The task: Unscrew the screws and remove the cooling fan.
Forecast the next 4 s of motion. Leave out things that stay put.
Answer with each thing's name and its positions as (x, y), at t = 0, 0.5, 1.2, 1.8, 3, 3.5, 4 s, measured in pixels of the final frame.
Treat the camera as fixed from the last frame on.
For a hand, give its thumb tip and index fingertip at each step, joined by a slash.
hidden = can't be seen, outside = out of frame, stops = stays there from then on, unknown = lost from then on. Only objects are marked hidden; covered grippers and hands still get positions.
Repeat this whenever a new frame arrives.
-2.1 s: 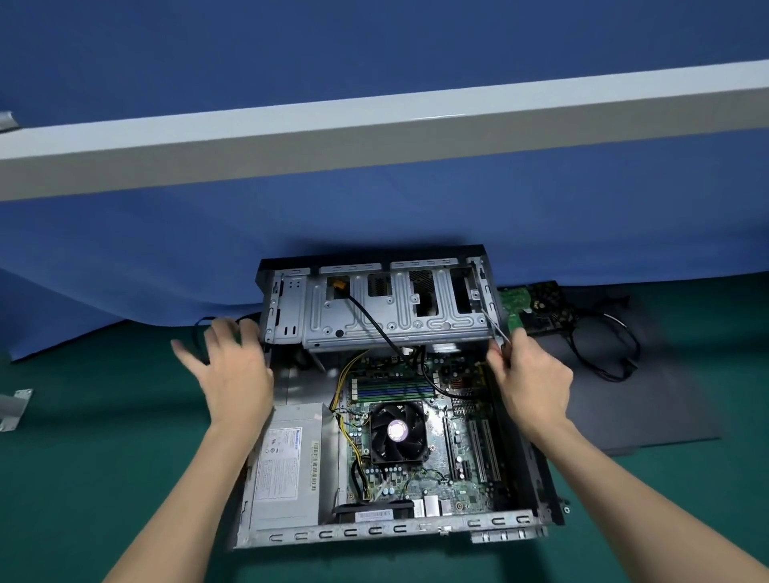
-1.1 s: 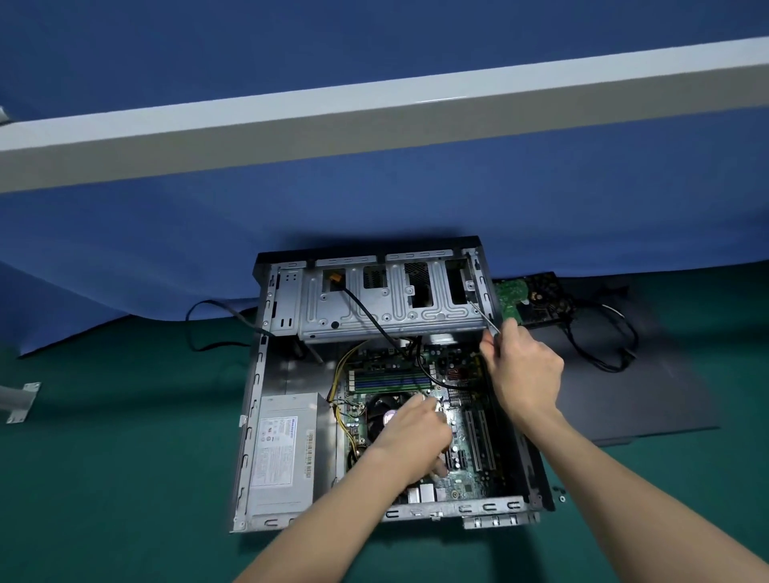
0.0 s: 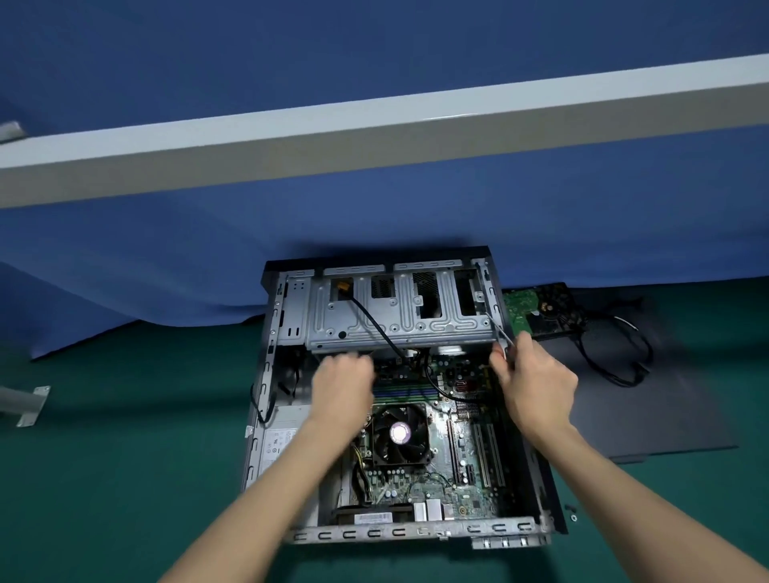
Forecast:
screwdriver with black and green handle: (509, 343) (503, 336) (502, 325) (501, 324) (436, 349) (454, 291) (475, 285)
black SATA cable with blue connector: (441, 393) (441, 393) (441, 393) (441, 393) (426, 362) (442, 340) (425, 340)
left hand: (371, 371)/(369, 369) (339, 386)/(344, 375) (380, 372)/(375, 356) (377, 369)/(368, 361) (371, 377)/(371, 375) (447, 347)/(433, 298) (432, 349)/(416, 320)
right hand: (498, 350)/(519, 362) (495, 347)/(517, 353) (491, 314)/(513, 330) (492, 325)/(512, 337) (423, 346)/(424, 352) (440, 305)/(445, 313) (449, 290)/(444, 291)

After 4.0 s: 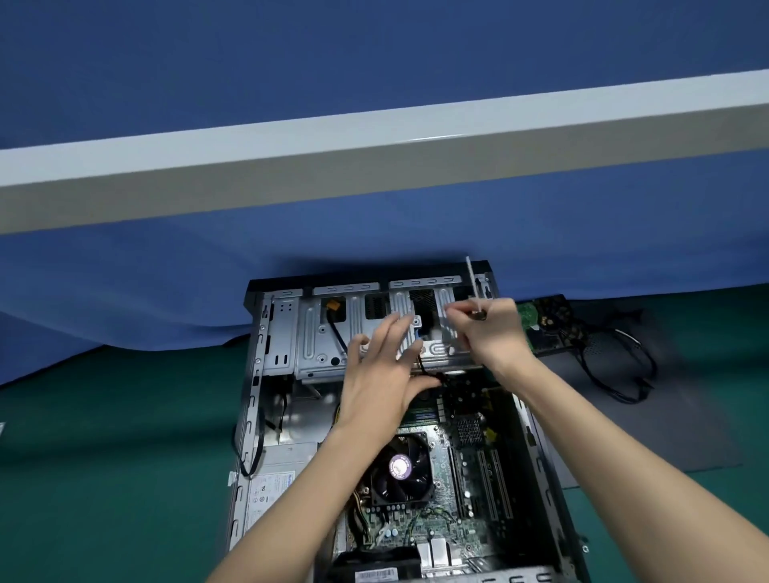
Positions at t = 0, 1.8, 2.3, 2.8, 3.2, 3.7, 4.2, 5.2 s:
screwdriver with black and green handle: (478, 305) (504, 330) (505, 332) (506, 331) (513, 335) (418, 443) (413, 457) (418, 453)
yellow and black power cable with large white connector: hidden (329, 401) (304, 401) (320, 333) (299, 366) stops
yellow and black power cable with small white connector: (348, 482) (348, 482) (348, 482) (348, 482) (346, 480) (334, 461) (333, 463) (285, 365)
left hand: (435, 377)/(415, 343) (420, 376)/(417, 356) (358, 408)/(373, 402) (329, 325)/(326, 310) (357, 436)/(360, 436) (357, 515)/(363, 508) (363, 507)/(369, 511) (307, 438)/(330, 415)
right hand: (450, 310)/(445, 312) (504, 330)/(517, 350) (506, 327)/(521, 346) (507, 326)/(522, 348) (509, 330)/(525, 349) (394, 494)/(389, 405) (394, 505)/(394, 420) (393, 507)/(395, 421)

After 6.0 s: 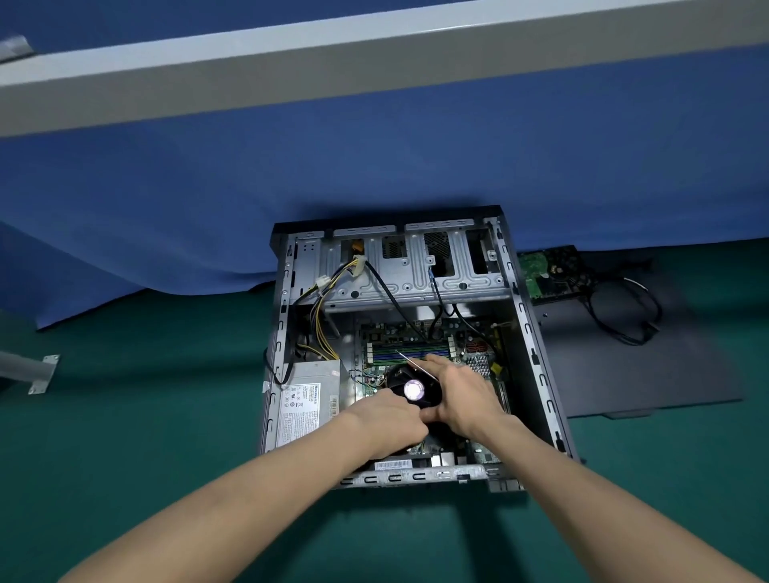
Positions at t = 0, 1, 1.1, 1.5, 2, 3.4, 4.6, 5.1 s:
screwdriver with black and green handle: (433, 376) (432, 376) (432, 377) (431, 373) (483, 379) (472, 375) (481, 358) (472, 357)
black fan cable with white connector: hidden (365, 434) (360, 427) (353, 401) stops
left hand: (388, 417)/(395, 426) (352, 384)/(368, 346) (348, 373)/(353, 332) (399, 390)/(402, 351) (455, 405)/(430, 341) (459, 388)/(435, 356) (450, 374)/(440, 371) (427, 379)/(443, 369)
right hand: (414, 417)/(411, 352) (408, 420)/(412, 350) (409, 420)/(413, 350) (409, 420)/(412, 351) (476, 387)/(471, 387) (480, 381)/(475, 378) (461, 344)/(477, 360) (454, 367)/(467, 364)

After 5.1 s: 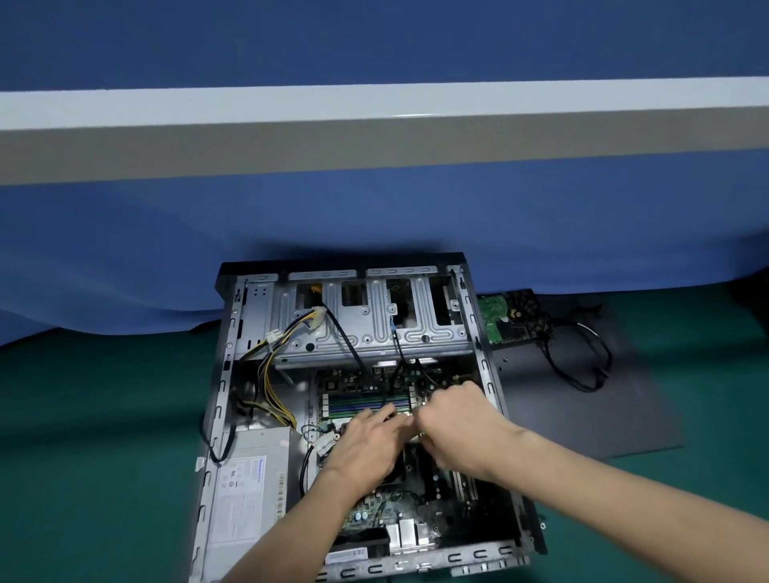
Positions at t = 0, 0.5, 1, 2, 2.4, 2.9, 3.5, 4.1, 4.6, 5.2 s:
screwdriver with black and green handle: (435, 423) (430, 427) (424, 429) (419, 422) (427, 420) (423, 423) (415, 435) (418, 440) (426, 430) (439, 430)
left hand: (386, 436)/(403, 423) (387, 435)/(406, 415) (387, 436)/(412, 411) (383, 435)/(407, 413) (387, 435)/(413, 410) (387, 437)/(412, 413) (384, 432)/(408, 406) (389, 436)/(412, 422) (387, 435)/(408, 426) (386, 436)/(413, 418)
right hand: (416, 435)/(430, 431) (428, 434)/(425, 443) (423, 434)/(420, 438) (417, 419)/(416, 422) (424, 416)/(431, 414) (425, 424)/(428, 421) (418, 439)/(404, 436) (396, 447)/(413, 428) (395, 448)/(426, 422) (399, 420)/(440, 437)

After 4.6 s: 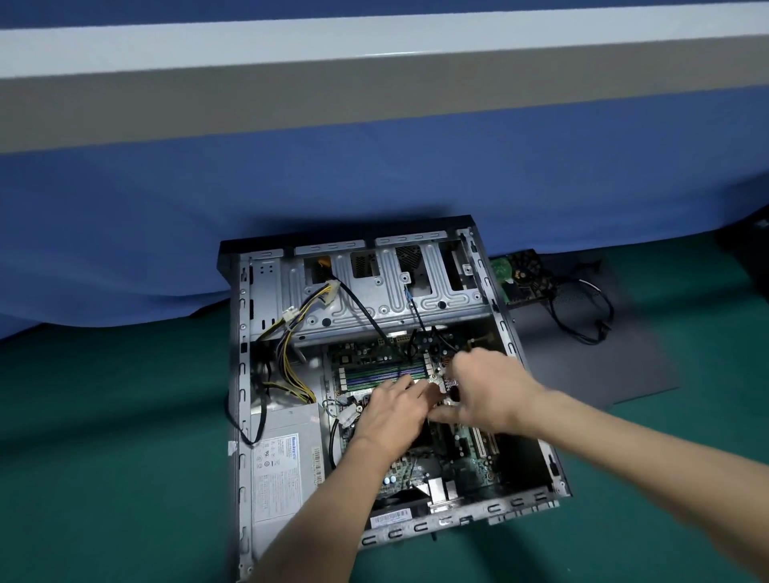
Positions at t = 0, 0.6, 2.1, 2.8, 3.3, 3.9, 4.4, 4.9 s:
screwdriver with black and green handle: (454, 394) (469, 393) (483, 443) (477, 443) (455, 431) (460, 432) (469, 434) (471, 442)
left hand: (409, 403)/(428, 392) (408, 404)/(432, 384) (458, 446)/(427, 366) (455, 444)/(425, 371) (452, 437)/(427, 432) (432, 429)/(427, 438) (443, 429)/(425, 434) (449, 433)/(434, 414)
right hand: (426, 414)/(453, 387) (429, 387)/(469, 400) (464, 437)/(487, 432) (462, 433)/(487, 431) (456, 425)/(454, 407) (468, 432)/(462, 417) (465, 423)/(480, 427) (456, 432)/(477, 436)

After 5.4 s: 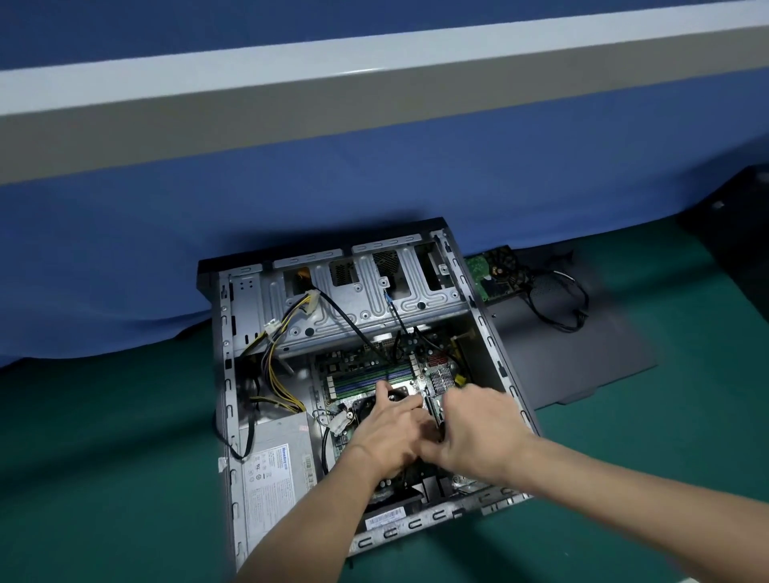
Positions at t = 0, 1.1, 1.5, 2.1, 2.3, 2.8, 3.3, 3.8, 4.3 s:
screwdriver with black and green handle: (441, 432) (448, 440) (447, 433) (444, 438) (464, 436) (463, 433) (460, 430) (462, 428) (498, 409)
left hand: (410, 432)/(415, 438) (422, 431)/(419, 437) (425, 430)/(417, 436) (415, 431)/(418, 435) (428, 435)/(420, 439) (425, 433)/(421, 442) (432, 431)/(417, 435) (431, 431)/(416, 432) (455, 439)/(443, 386)
right hand: (417, 432)/(455, 425) (445, 457)/(457, 461) (464, 434)/(458, 440) (444, 452)/(436, 447) (427, 416)/(467, 441) (427, 418)/(472, 440) (433, 412)/(474, 428) (443, 416)/(472, 428) (489, 410)/(509, 412)

